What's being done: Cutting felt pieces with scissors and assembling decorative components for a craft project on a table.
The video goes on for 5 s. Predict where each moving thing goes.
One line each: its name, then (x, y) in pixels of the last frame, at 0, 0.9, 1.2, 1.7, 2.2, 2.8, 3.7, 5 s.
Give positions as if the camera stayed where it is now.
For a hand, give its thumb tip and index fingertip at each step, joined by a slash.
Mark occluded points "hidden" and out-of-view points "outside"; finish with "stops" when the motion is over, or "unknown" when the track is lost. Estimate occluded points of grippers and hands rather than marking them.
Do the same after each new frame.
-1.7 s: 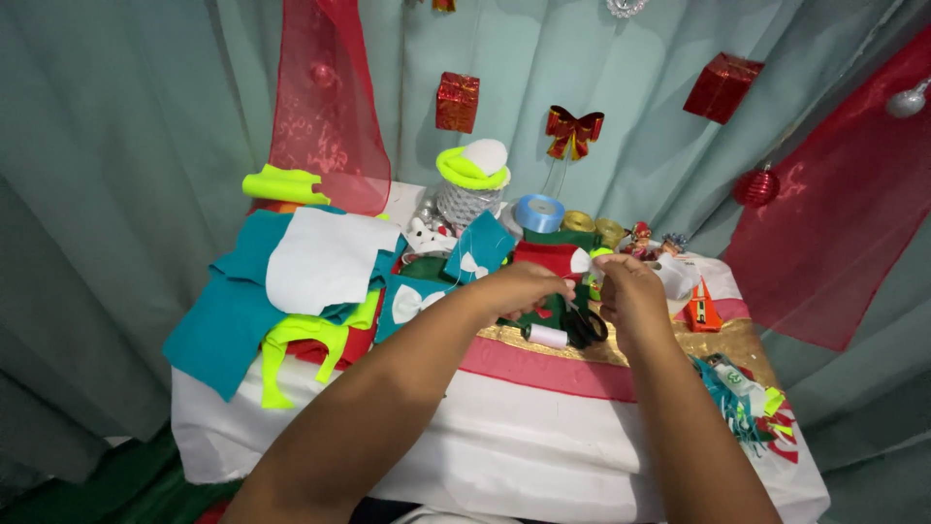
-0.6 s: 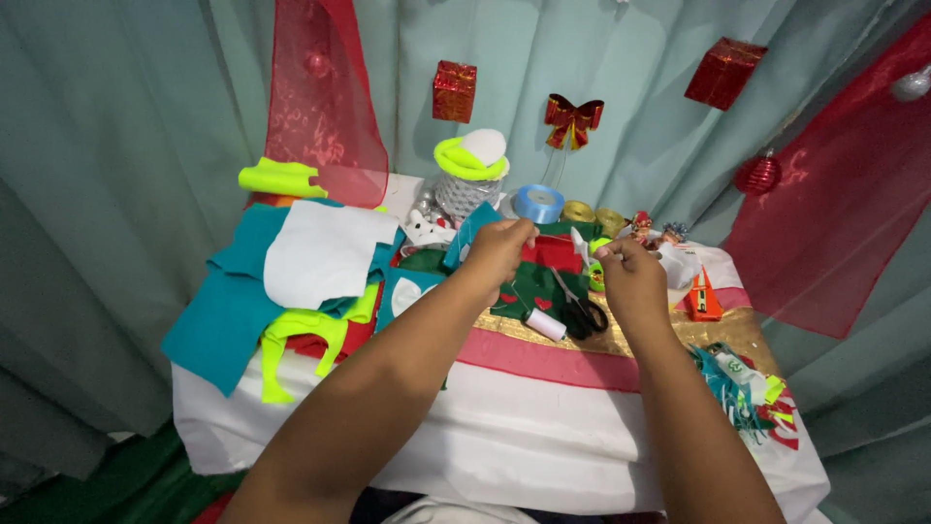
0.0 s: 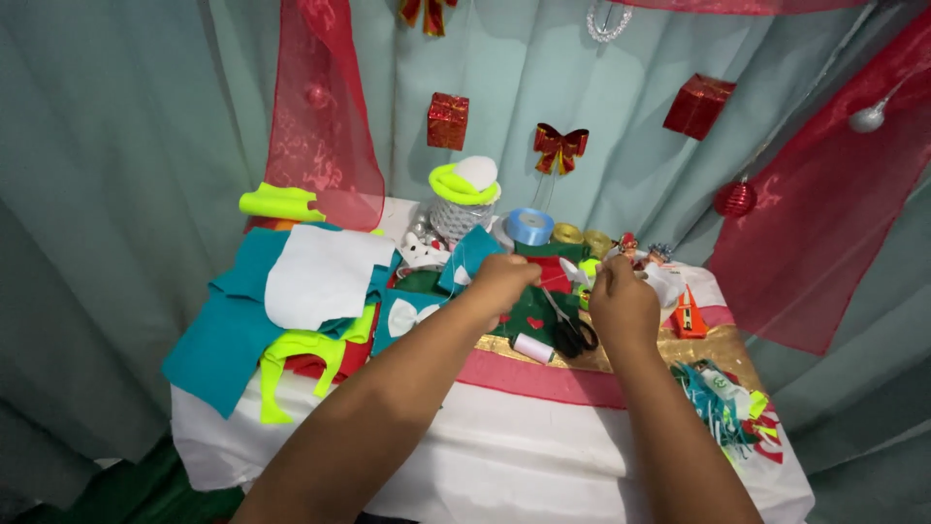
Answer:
small white felt bow: (573, 272) (564, 292) (569, 288) (532, 259) (529, 250) (529, 243) (533, 248) (524, 243)
black-handled scissors: (566, 323) (566, 323) (566, 323) (561, 327) (580, 297) (560, 280) (560, 283) (558, 292)
left hand: (539, 278)/(533, 286) (556, 280)/(556, 295) (565, 295)/(570, 282) (531, 268)/(538, 254) (522, 260)/(531, 246) (523, 256)/(528, 238) (524, 259)/(535, 242) (515, 243)/(518, 233)
right hand: (600, 270)/(606, 273) (573, 275)/(572, 266) (572, 274)/(571, 264) (575, 339)/(567, 318) (569, 320)/(579, 295) (565, 303)/(564, 271) stops

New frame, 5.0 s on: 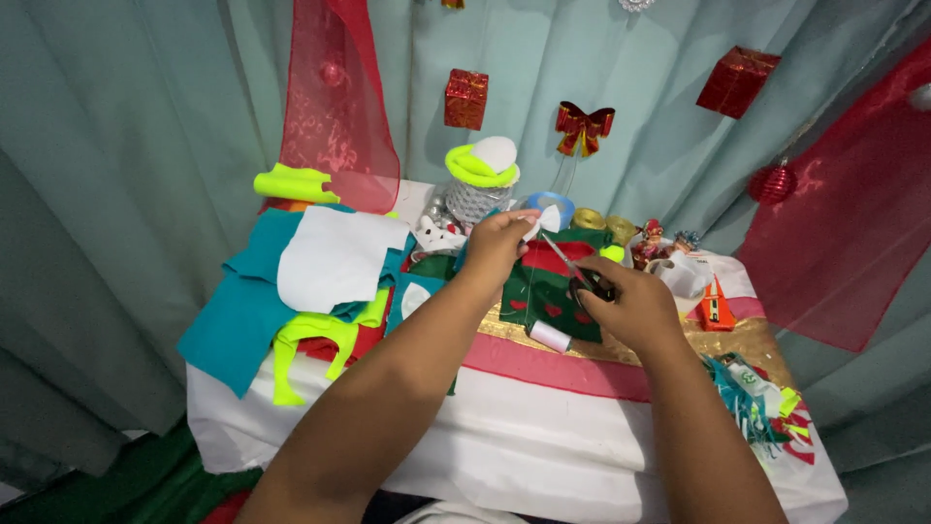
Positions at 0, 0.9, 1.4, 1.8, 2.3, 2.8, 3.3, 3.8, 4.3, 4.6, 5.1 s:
small white felt bow: (543, 223) (552, 233) (552, 241) (548, 240) (554, 248) (543, 226) (546, 217) (525, 214) (526, 211) (530, 208) (546, 211)
black-handled scissors: (577, 274) (581, 269) (580, 275) (577, 275) (578, 277) (582, 263) (591, 262) (599, 264) (575, 305) (582, 261) (581, 257)
left hand: (533, 222)/(537, 212) (544, 230)/(549, 223) (542, 244)/(553, 236) (535, 246)/(545, 239) (546, 254)/(549, 248) (541, 230)/(543, 221) (549, 220)/(546, 215) (528, 214)/(531, 214) (523, 218)/(526, 208) (525, 217)/(531, 205) (538, 215)/(539, 204)
right hand: (585, 291)/(579, 258) (587, 289)/(583, 260) (583, 292)/(580, 263) (580, 293)/(581, 265) (581, 292)/(580, 266) (584, 286)/(584, 255) (590, 283)/(591, 251) (596, 285)/(602, 262) (579, 313)/(561, 289) (580, 294)/(587, 253) (586, 272)/(590, 246)

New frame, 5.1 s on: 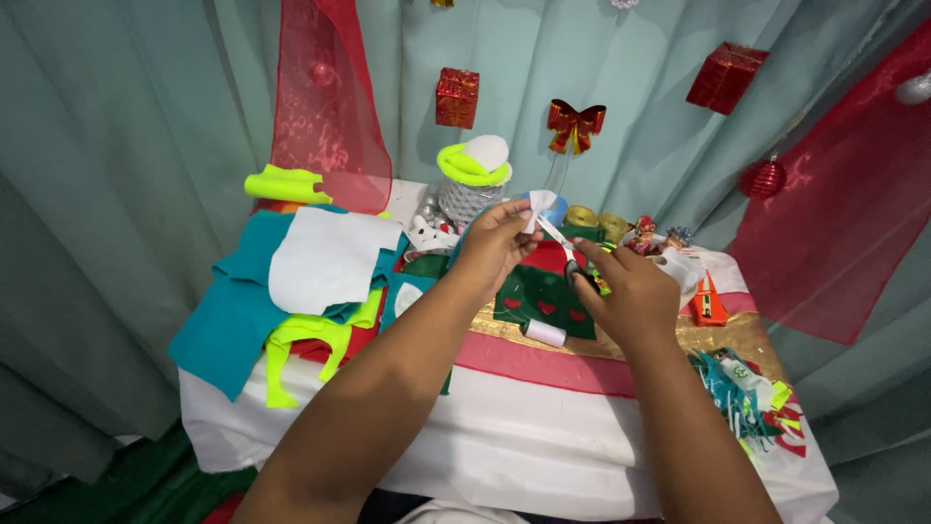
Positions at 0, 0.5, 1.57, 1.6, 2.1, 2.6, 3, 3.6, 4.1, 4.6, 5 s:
small white felt bow: (537, 210) (537, 208) (537, 212) (537, 212) (538, 213) (553, 231) (572, 258) (582, 250) (576, 255) (606, 270) (613, 308)
black-handled scissors: (572, 255) (572, 253) (570, 251) (570, 251) (574, 252) (569, 305) (569, 313) stops
left hand: (529, 214)/(529, 202) (531, 214)/(533, 204) (534, 219)/(536, 206) (533, 219)/(536, 206) (533, 220)/(536, 206) (545, 242)/(548, 216) (560, 262)/(565, 234) (550, 231)/(557, 223) (562, 253)/(565, 226) (526, 237)/(540, 231) (536, 252)/(547, 249)
right hand: (577, 270)/(580, 243) (576, 265)/(581, 242) (577, 265)/(580, 240) (577, 265)/(580, 240) (582, 266)/(580, 241) (581, 311)/(569, 296) (592, 274)/(583, 253) (596, 256)/(600, 247) (612, 258)/(623, 226) (630, 272)/(631, 239) (640, 296)/(640, 278)

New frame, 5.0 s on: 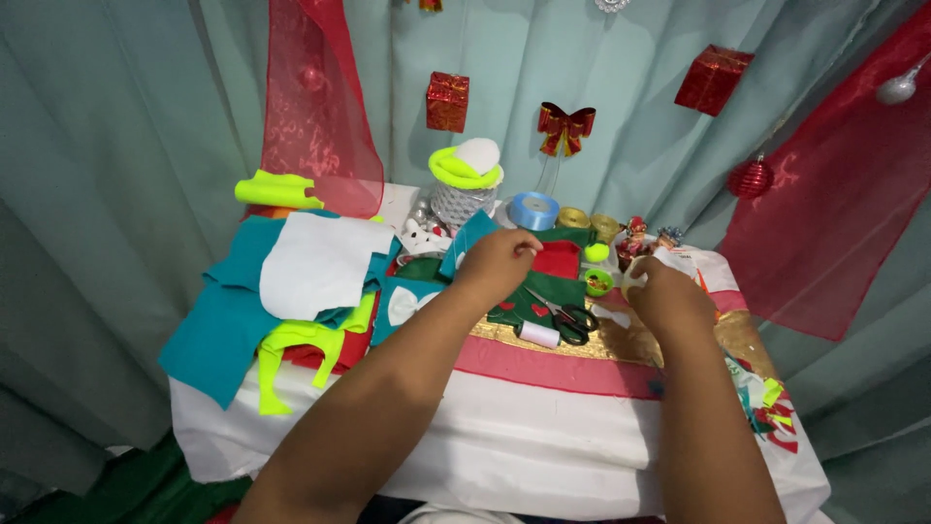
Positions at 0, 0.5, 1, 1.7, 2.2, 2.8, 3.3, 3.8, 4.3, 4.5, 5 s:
black-handled scissors: (563, 314) (563, 315) (609, 345) (604, 358) stops
green felt with red hearts: (537, 300) (537, 300) (537, 300) (537, 300) (534, 299) (530, 301) (541, 303) (551, 278) (541, 277) (539, 274) (550, 274)
teal felt pouch with small white bow: (465, 240) (465, 240) (465, 240) (488, 247) (500, 229) (505, 235) (469, 238) stops
left hand: (529, 253)/(540, 250) (531, 289)/(539, 291) (532, 318)/(535, 316) (474, 244)/(473, 218) (482, 228)/(485, 201) (493, 233)/(496, 194) (527, 283)/(535, 283) (511, 256)/(519, 246) (511, 254)/(518, 236) (513, 246)/(525, 234) (517, 265)/(530, 246)
right hand: (633, 296)/(633, 278) (568, 325)/(560, 305) (589, 343)/(606, 343) (581, 297)/(596, 290) (553, 290)/(552, 282) (550, 300)/(542, 293) (558, 291)/(555, 280) (591, 274)/(582, 257) (577, 279)/(579, 250) (555, 291)/(550, 280) (517, 311)/(510, 298)

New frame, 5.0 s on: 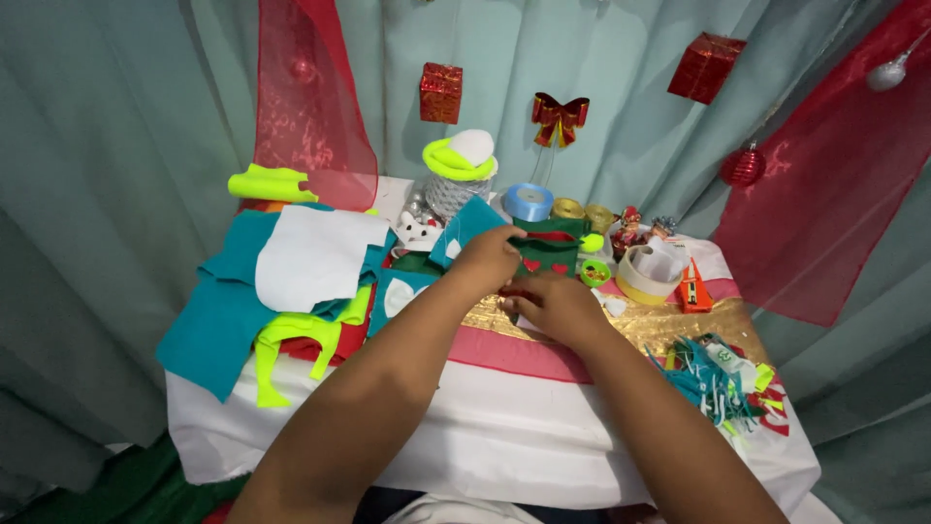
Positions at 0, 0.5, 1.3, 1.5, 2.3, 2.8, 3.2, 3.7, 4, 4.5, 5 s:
spool of white thread: (528, 322) (533, 317) (637, 234) (562, 280) (560, 324) stops
teal felt pouch with small white bow: (465, 231) (486, 222) (491, 240) (474, 233) stops
strand of white thread: hidden hidden hidden hidden (520, 264) (564, 244) (585, 262) (588, 272) (599, 277) (611, 280) (593, 299)
left hand: (511, 255)/(524, 236) (474, 212)/(490, 202) (473, 192)/(483, 183) (529, 230)/(537, 206) (528, 224)/(532, 207) (544, 235)/(551, 221) (580, 275)/(580, 266) (596, 301)/(592, 303) (583, 285)/(580, 312) (571, 284)/(577, 277) (592, 324)/(592, 320)
right hand: (511, 301)/(504, 288) (528, 333)/(520, 304) (633, 243)/(666, 214) (564, 289)/(555, 262) (542, 273)/(541, 271) (587, 248)/(586, 245) (603, 239)/(602, 240) (593, 244)/(592, 245) (637, 225)/(637, 230) (677, 227)/(685, 236) (625, 239)/(632, 252)

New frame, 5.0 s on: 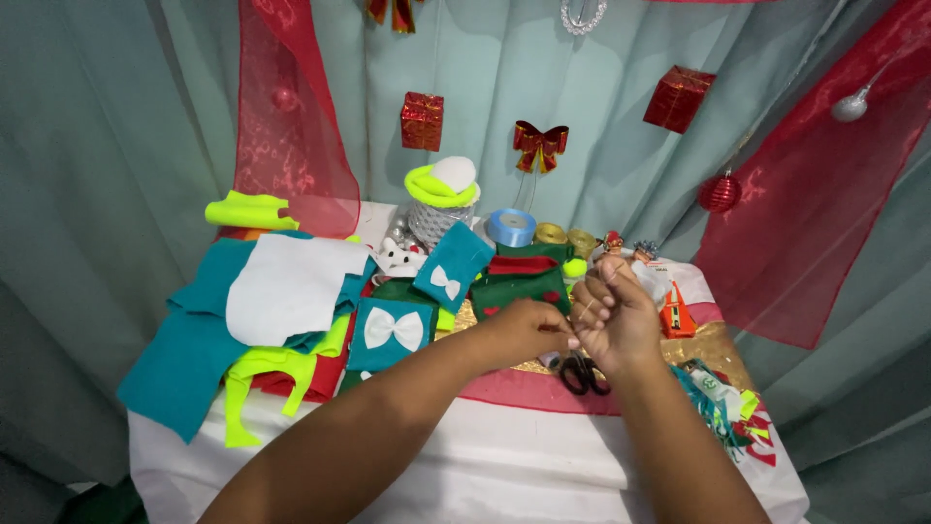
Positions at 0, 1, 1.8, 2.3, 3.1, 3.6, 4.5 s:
teal felt pouch with small white bow: (454, 266) (454, 266) (454, 266) (454, 266) (448, 253) (505, 271) (494, 266)
strand of white thread: (575, 325) (700, 319) (551, 283) (550, 298) (564, 298) (555, 311) (722, 269)
left hand: (574, 350)/(575, 345) (549, 315)/(549, 328) (512, 260)/(519, 268) (545, 306)/(545, 307) (447, 249)/(449, 234) (518, 270)/(513, 232) (496, 252)/(503, 230)
right hand: (604, 264)/(611, 278) (833, 316)/(835, 317) (747, 404)/(787, 365) (563, 319)/(556, 308) (572, 281)/(572, 277) (557, 279)/(556, 277) (730, 274)/(721, 279)

